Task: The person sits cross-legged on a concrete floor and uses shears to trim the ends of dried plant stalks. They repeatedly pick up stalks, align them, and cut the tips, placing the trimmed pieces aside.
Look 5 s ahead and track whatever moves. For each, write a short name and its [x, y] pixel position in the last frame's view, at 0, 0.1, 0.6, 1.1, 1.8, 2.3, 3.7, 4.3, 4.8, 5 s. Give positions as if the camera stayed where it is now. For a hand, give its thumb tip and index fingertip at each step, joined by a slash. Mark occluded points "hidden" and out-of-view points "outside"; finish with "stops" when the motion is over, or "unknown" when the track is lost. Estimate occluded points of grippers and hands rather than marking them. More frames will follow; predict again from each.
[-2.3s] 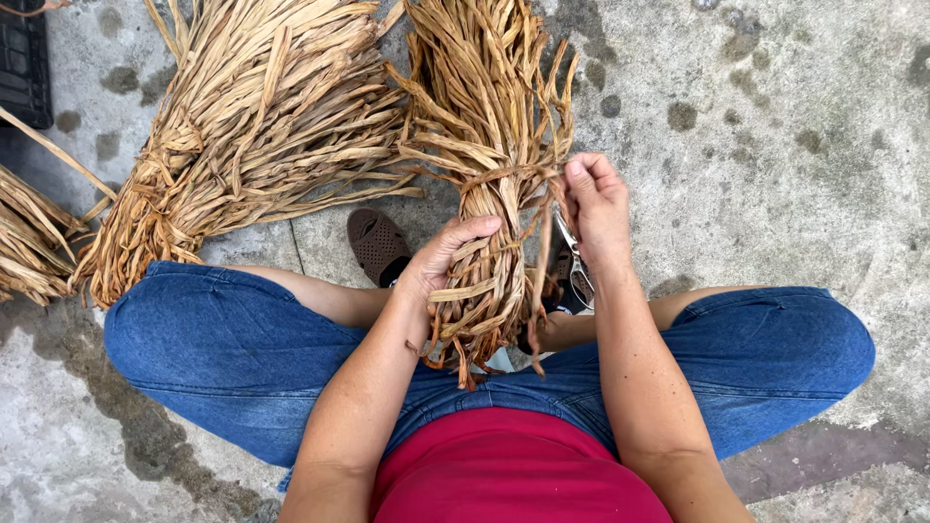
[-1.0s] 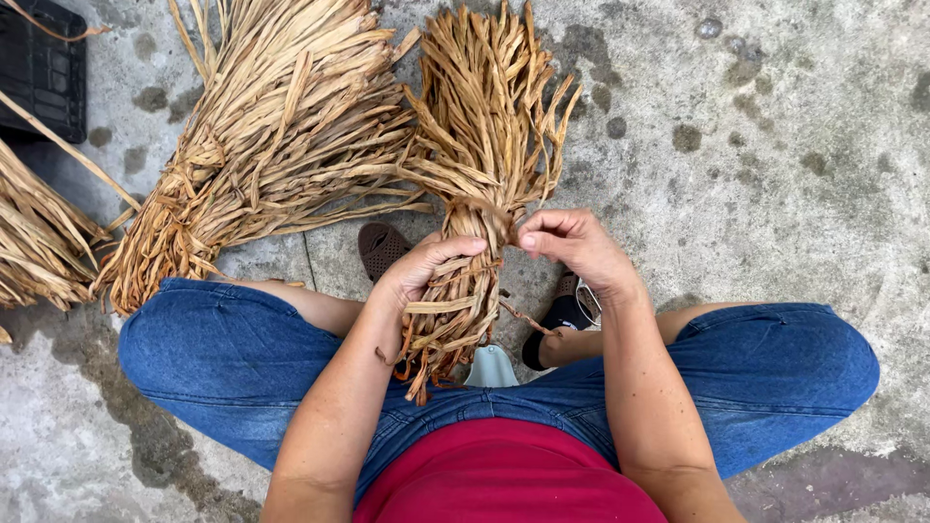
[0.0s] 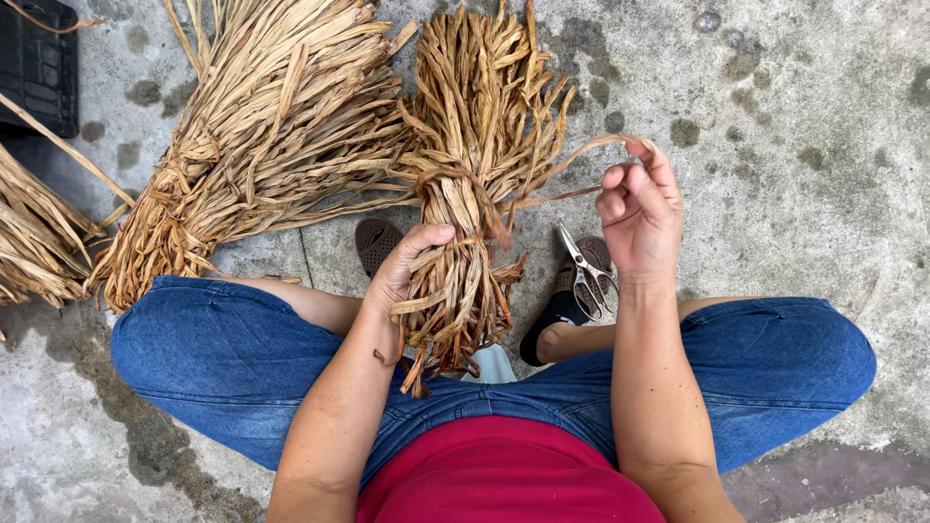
bundle of dried stalks: [468, 189] [468, 188] [441, 199] [327, 166] [181, 12] [348, 173] [374, 149] stops
long dried binding strand: [570, 160] [576, 192] [586, 206] [562, 262] [482, 231] stops
metal shears: [584, 269] [584, 269] [584, 269] [584, 269] [567, 252] [568, 251] [556, 254] [530, 168] [533, 180] [533, 176]
left hand: [448, 229]/[478, 214] [449, 224]/[479, 215] [414, 204]/[443, 205] [275, 98]/[312, 93] [213, 62]/outside [305, 296]/[297, 248] [359, 149]/[358, 138] [390, 139]/[387, 135] [398, 170]/[393, 166] [404, 183]/[392, 167]
right hand: [639, 167]/[635, 144] [646, 166]/[641, 151] [687, 195]/[677, 182] [693, 238]/[682, 227] [562, 245]/[583, 233] [580, 270]/[606, 246] [570, 271]/[600, 250] [575, 204]/[582, 173] [559, 213]/[566, 186] [554, 215]/[559, 190]

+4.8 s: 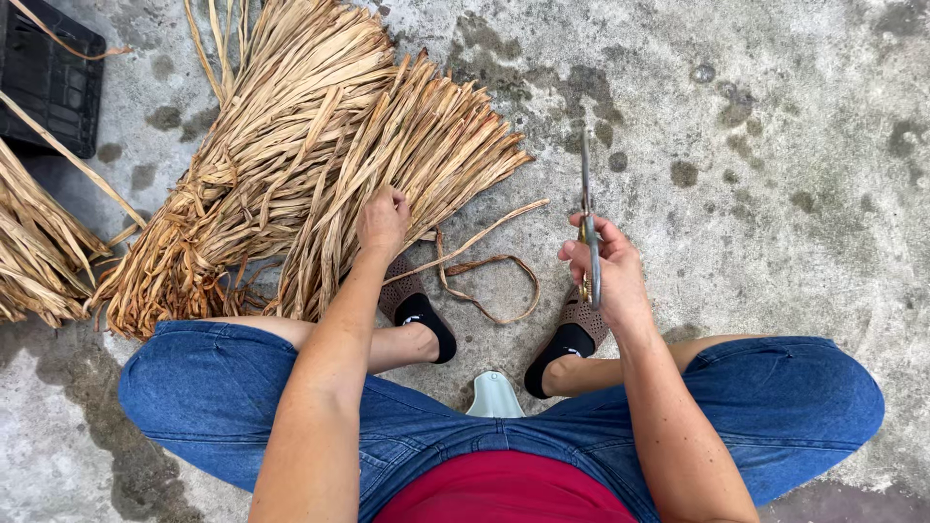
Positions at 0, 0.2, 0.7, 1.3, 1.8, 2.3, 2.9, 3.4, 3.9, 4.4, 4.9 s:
metal shears: [587, 215] [581, 218] [570, 223] [604, 207] [686, 211] [566, 260] [562, 263] [556, 265] [581, 255] [626, 233] [622, 235]
handful of dried stalks: hidden hidden hidden [470, 200] [535, 268] [527, 236] [526, 227] [539, 243] [540, 232] [429, 172] [362, 135]
left hand: [406, 199]/[401, 195] [411, 212]/[400, 196] [417, 208]/[412, 194] [469, 203]/[476, 197] [531, 282]/[536, 256] [530, 242]/[527, 241] [523, 239]/[511, 226] [538, 253]/[534, 253] [535, 242]/[535, 240] [524, 25]/[521, 77] [386, 153]/[376, 155]
right hand: [566, 245]/[573, 220] [561, 248]/[565, 224] [549, 248]/[554, 224] [574, 224]/[587, 202] [602, 242]/[645, 202] [532, 301]/[556, 236] [535, 316]/[553, 246] [520, 316]/[553, 247] [546, 285]/[558, 258] [601, 246]/[595, 231] [603, 246]/[594, 235]

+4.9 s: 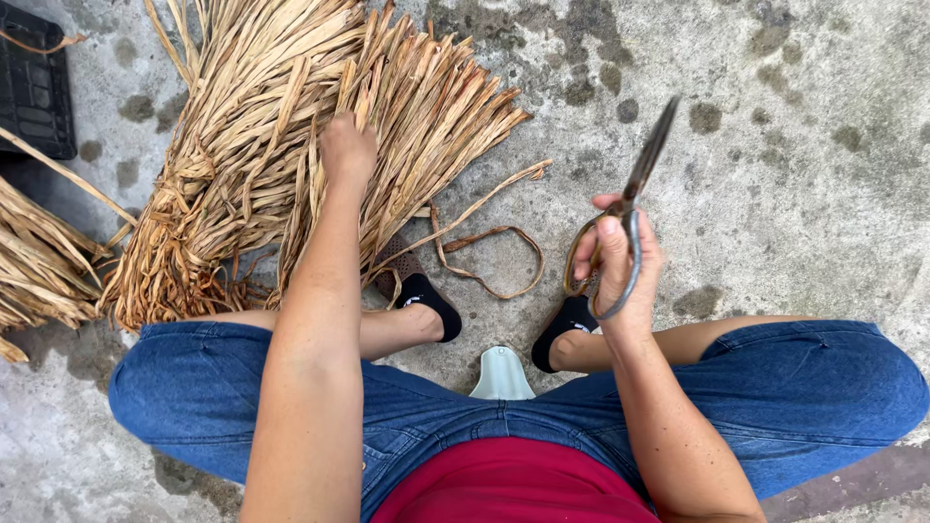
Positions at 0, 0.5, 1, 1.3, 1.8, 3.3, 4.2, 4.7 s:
metal shears: [626, 203] [576, 208] [600, 209] [640, 209] [546, 244] [578, 220] [594, 199] [500, 273]
handful of dried stalks: [346, 105] [375, 142] [507, 224] [530, 246] [501, 222] [317, 149] [528, 258] [452, 204]
left hand: [373, 122]/[364, 125] [398, 133]/[396, 134] [520, 213]/[532, 202] [555, 267]/[553, 246] [518, 218]/[518, 208] [335, 144]/[328, 143] [530, 290]/[536, 284] [474, 194]/[481, 175]
right hand: [606, 216]/[597, 203] [551, 224]/[550, 210] [547, 241]/[573, 194] [569, 242]/[604, 196] [512, 282]/[543, 216] [552, 237]/[553, 221] [550, 224]/[567, 197] [489, 295]/[491, 265]

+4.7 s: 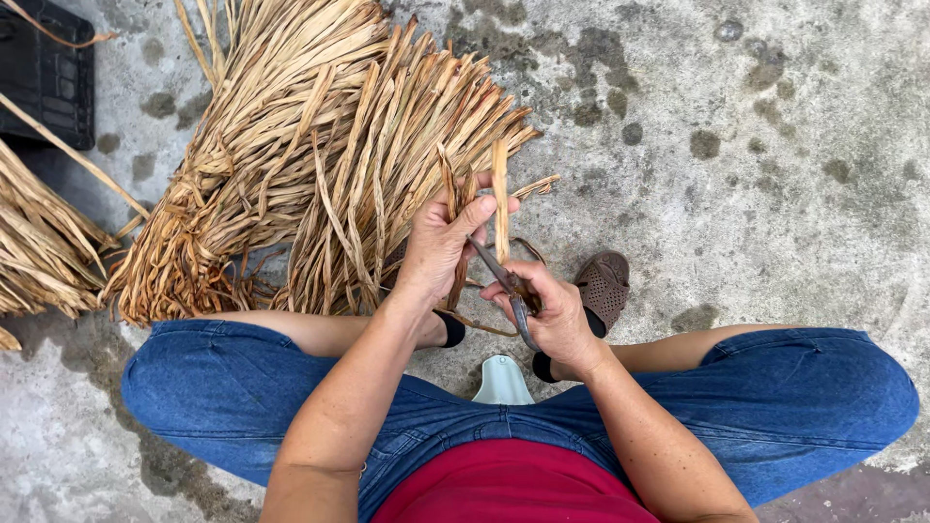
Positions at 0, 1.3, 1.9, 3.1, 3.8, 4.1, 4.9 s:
metal shears: [507, 280] [554, 237] [567, 228] [587, 251] [549, 253] [552, 255] [582, 237]
handful of dried stalks: [465, 211] [375, 153] [407, 164] [500, 233] [498, 233] [499, 232] [389, 193]
left hand: [487, 202]/[493, 184] [396, 145]/[389, 145] [437, 167]/[436, 161] [524, 238]/[532, 231] [525, 233]/[529, 229] [527, 234]/[532, 232] [410, 152]/[410, 154]
right hand: [495, 301]/[499, 272] [526, 271]/[539, 229] [535, 251]/[547, 217] [538, 276]/[574, 217] [510, 292]/[540, 242] [514, 289]/[536, 248] [552, 253]/[561, 237]

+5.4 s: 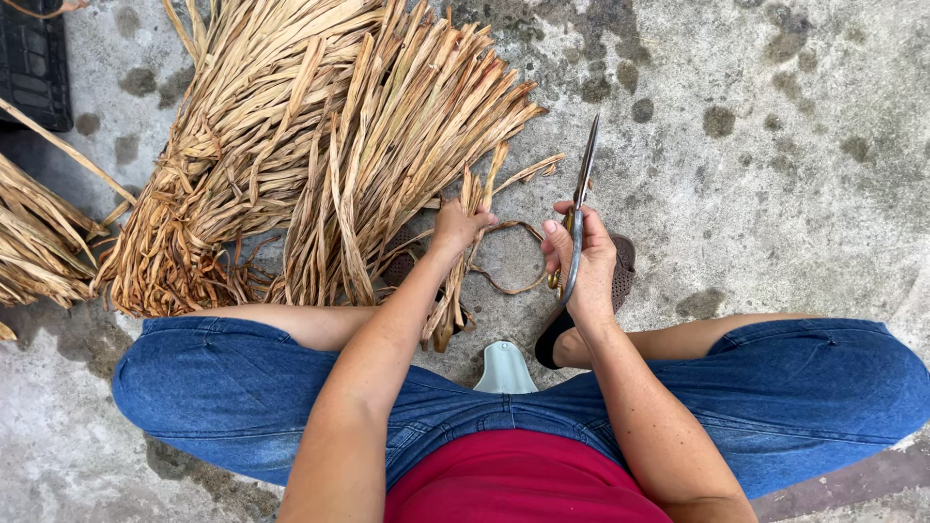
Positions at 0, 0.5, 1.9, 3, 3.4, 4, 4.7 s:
metal shears: [577, 211] [694, 198] [543, 235] [574, 219] [568, 223] [672, 188] [669, 193]
handful of dried stalks: [462, 240] [492, 246] [494, 210] [391, 155] [415, 174] [476, 220] [531, 239]
left hand: [501, 213]/[488, 208] [519, 260]/[526, 251] [524, 209]/[519, 205] [419, 120]/[417, 122] [434, 154]/[415, 137] [500, 230]/[495, 223] [563, 259]/[554, 229]
right hand: [546, 223]/[554, 210] [616, 217]/[662, 181] [506, 282]/[548, 219] [543, 240]/[553, 219] [541, 238]/[547, 222] [613, 200]/[650, 171] [598, 232]/[626, 188]

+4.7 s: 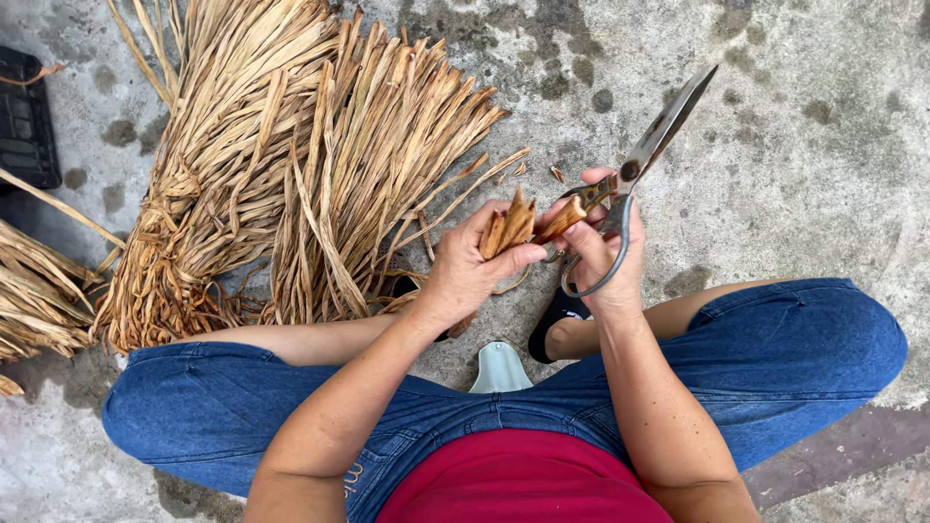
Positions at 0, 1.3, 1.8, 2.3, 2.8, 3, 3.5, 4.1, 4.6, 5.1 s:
metal shears: [629, 174] [523, 243] [540, 226] [557, 215] [549, 213] [549, 211] [580, 185] [547, 198] [533, 204] [533, 206]
handful of dried stalks: [504, 235] [471, 218] [475, 219] [340, 166] [409, 231] [406, 234] [427, 221] [471, 241] [398, 190] [407, 195]
left hand: [537, 251]/[526, 223] [498, 212]/[498, 217] [501, 215]/[507, 210] [365, 132]/[361, 134] [423, 193]/[405, 175] [405, 192]/[403, 178] [460, 228]/[456, 215] [511, 225]/[517, 206] [413, 153]/[407, 151] [414, 156]/[404, 157]
right hand: [567, 220]/[590, 175] [489, 279]/[513, 213] [507, 261]/[523, 228] [530, 236]/[535, 218] [524, 230]/[527, 218] [524, 228]/[527, 217] [537, 205]/[558, 178] [512, 229]/[535, 194] [517, 230]/[533, 200] [518, 233]/[533, 206]

